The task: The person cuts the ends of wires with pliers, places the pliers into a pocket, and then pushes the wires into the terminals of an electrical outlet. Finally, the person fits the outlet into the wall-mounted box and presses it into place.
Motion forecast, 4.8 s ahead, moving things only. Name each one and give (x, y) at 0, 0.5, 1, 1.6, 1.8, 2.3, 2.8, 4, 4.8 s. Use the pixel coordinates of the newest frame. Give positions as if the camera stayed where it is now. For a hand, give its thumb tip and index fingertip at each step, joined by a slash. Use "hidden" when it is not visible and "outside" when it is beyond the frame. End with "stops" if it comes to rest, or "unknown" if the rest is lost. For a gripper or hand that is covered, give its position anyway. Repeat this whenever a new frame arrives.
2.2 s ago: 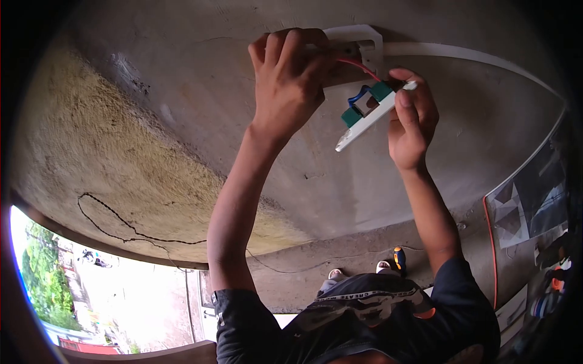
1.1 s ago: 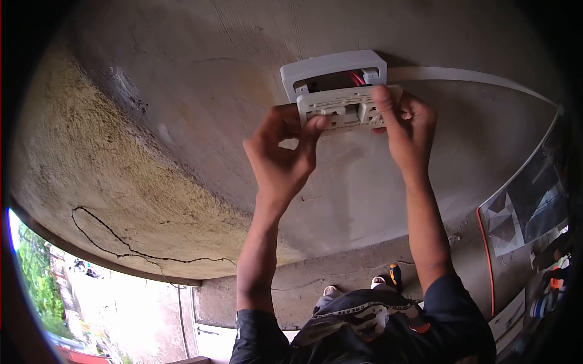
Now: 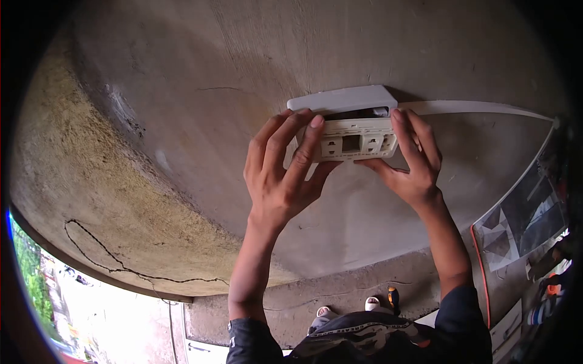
white electrical outlet with green terminals: (351, 140) (354, 147) (355, 140) (348, 132) (346, 133) (336, 132) (353, 155) (385, 172) (410, 165)
pair of red wires: hidden hidden hidden hidden hidden hidden (366, 115) (357, 120) (336, 166)
left hand: (331, 157)/(324, 116) (334, 162)/(325, 124) (337, 162)/(323, 116) (334, 155)/(321, 111) (330, 158)/(323, 117) (332, 157)/(319, 114) (339, 178)/(327, 154) (319, 150)/(333, 104) (347, 164)/(327, 100)
right hand: (364, 154)/(390, 109) (368, 162)/(392, 114) (369, 158)/(390, 105) (388, 140)/(396, 127) (386, 137)/(392, 136) (388, 164)/(386, 126) (394, 152)/(393, 145) (389, 177)/(416, 152) (408, 184)/(425, 145)

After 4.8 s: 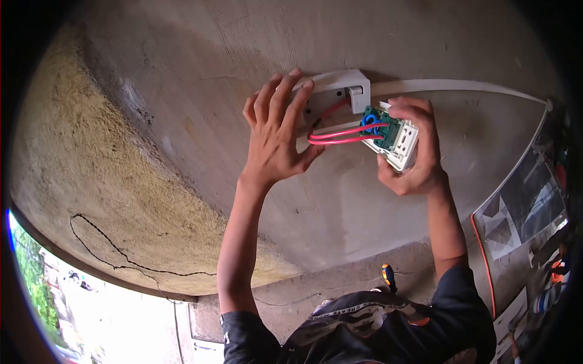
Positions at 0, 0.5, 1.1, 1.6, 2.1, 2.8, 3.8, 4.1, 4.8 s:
white electrical outlet with green terminals: (390, 136) (391, 128) (364, 157) (364, 157) (364, 157) (363, 156) (351, 147) stops
pair of red wires: (321, 139) (331, 122) (319, 143) (319, 143) (319, 143) (325, 141) (327, 96) stops
left hand: (332, 139)/(309, 83) (315, 142)/(323, 116) (307, 137)/(308, 88) (306, 130)/(308, 88) (280, 103)/(281, 90) (318, 144)/(326, 128) (297, 110)/(310, 101) (299, 111)/(315, 96) (300, 120)/(315, 99)
right hand: (389, 152)/(394, 110) (398, 150)/(398, 94) (377, 121)/(363, 76) (378, 123)/(356, 73) (374, 120)/(352, 70) (402, 177)/(424, 116) (388, 136)/(376, 136) stops

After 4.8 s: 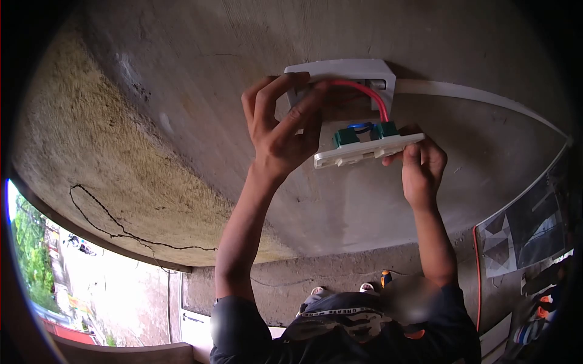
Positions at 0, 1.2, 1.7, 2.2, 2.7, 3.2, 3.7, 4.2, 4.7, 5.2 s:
white electrical outlet with green terminals: (368, 147) (348, 124) (357, 142) (358, 148) (358, 148) (356, 143) (327, 153) (344, 145) (349, 145) (358, 141)
pair of red wires: (344, 84) (368, 92) (355, 95) (346, 92) (350, 94) (350, 94) (309, 102) (338, 97) (348, 93) (347, 85)
left hand: (311, 108)/(331, 87) (310, 131)/(295, 111) (306, 151)/(298, 129) (309, 119)/(321, 94) (324, 120)/(319, 81) (330, 125)/(306, 75) (297, 103)/(256, 72) (342, 120)/(316, 68) (344, 110)/(317, 68) (344, 108)/(314, 67)
right hand: (409, 142)/(393, 137) (391, 121)/(380, 127) (394, 137)/(389, 135) (406, 121)/(408, 81) (387, 124)/(391, 76) (393, 164)/(398, 134) (384, 163)/(375, 160) (403, 131)/(389, 131) (394, 117)/(408, 114) (369, 137)/(368, 122)

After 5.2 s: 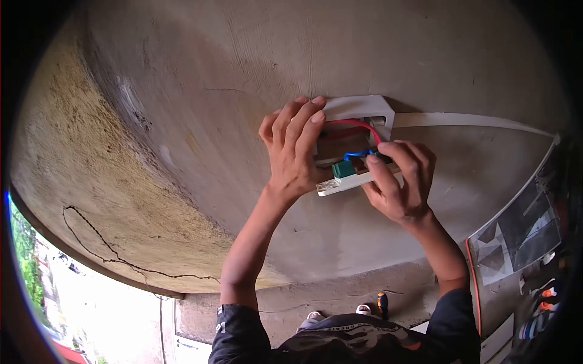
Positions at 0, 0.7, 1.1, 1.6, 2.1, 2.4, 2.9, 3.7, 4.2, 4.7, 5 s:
white electrical outlet with green terminals: (357, 176) (394, 161) (405, 148) (404, 149) (382, 147) (388, 149) (383, 147) (377, 160) (373, 170) (389, 153) (376, 158)
pair of red wires: (348, 123) (369, 124) (383, 124) (382, 124) (359, 124) (364, 123) (360, 124) (351, 129) (341, 123) (352, 121) (355, 117)
left hand: (344, 145)/(321, 109) (348, 160)/(331, 122) (347, 161)/(336, 135) (331, 142)/(322, 115) (320, 133)/(332, 104) (322, 135)/(333, 105) (322, 138)/(319, 99) (315, 134)/(301, 99) (326, 123)/(317, 112) (320, 146)/(322, 145) (316, 135)/(302, 147)
right hand: (367, 170)/(369, 159) (367, 168)/(456, 125) (391, 141)/(426, 115) (389, 142)/(428, 114) (370, 163)/(428, 115) (382, 184)/(345, 178) (401, 152)/(372, 137) (377, 159)/(369, 154) (369, 163)/(364, 150) (414, 141)/(366, 144) (408, 145)/(355, 150)

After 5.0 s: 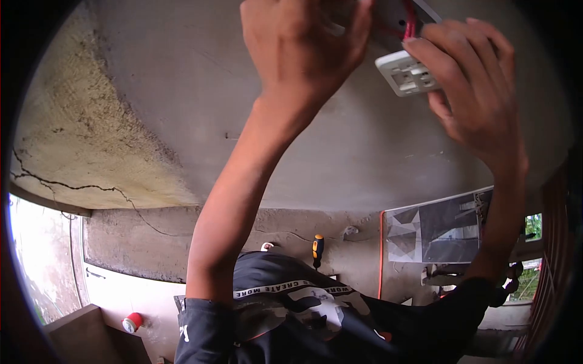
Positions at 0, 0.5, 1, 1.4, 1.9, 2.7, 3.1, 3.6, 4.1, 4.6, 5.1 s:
white electrical outlet with green terminals: (414, 71) (403, 50) (426, 77) (422, 76) (421, 77) (428, 94) (432, 96) (437, 96) (430, 108) (409, 103) (424, 100)
pair of red wires: (409, 18) (379, 10) outside (391, 1) (403, 17) (404, 15) (406, 21) (409, 22) (430, 33) (414, 34) (411, 20)
left hand: (354, 3)/outside (328, 20)/(345, 3) (336, 25)/(352, 11) (348, 7)/outside (342, 5)/outside (345, 8)/outside (348, 5)/outside (354, 3)/(387, 2) (386, 20)/(414, 10) (363, 14)/(406, 10) (387, 11)/(378, 8)
right hand: (447, 83)/(414, 42) (412, 70)/(388, 38) (419, 86)/(413, 74) (409, 86)/(403, 70) (414, 83)/(415, 70) (408, 97)/(409, 83) (429, 96)/(427, 88) (431, 98)/(437, 91) (412, 106)/(412, 97) (411, 103)/(410, 92) (419, 109)/(437, 79)

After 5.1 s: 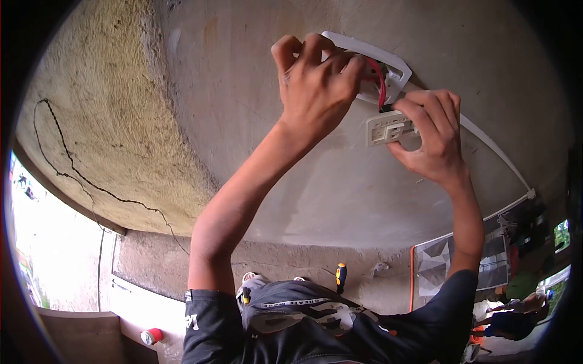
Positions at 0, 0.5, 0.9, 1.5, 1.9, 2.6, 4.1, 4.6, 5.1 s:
white electrical outlet with green terminals: (397, 126) (397, 125) (402, 125) (404, 125) (407, 128) (412, 130) (409, 127) (405, 113) (403, 108)
pair of red wires: (375, 70) (375, 67) (379, 72) (382, 79) (379, 81) (385, 98) (385, 93) (380, 79) (381, 74)
left hand: (359, 68)/(352, 68) (344, 70)/(355, 55) (335, 72)/(364, 60) (338, 75)/(374, 68) (344, 76)/(377, 70) (352, 78)/(371, 77) (362, 77)/(373, 75) (353, 74)/(359, 66) (340, 99)/(348, 62)
right hand: (400, 134)/(398, 107) (398, 133)/(398, 108) (400, 130)/(398, 118) (401, 125)/(400, 124) (403, 125)/(401, 125) (405, 127)/(406, 129) (404, 122)/(408, 126) (402, 122)/(403, 93) (400, 125)/(402, 75)

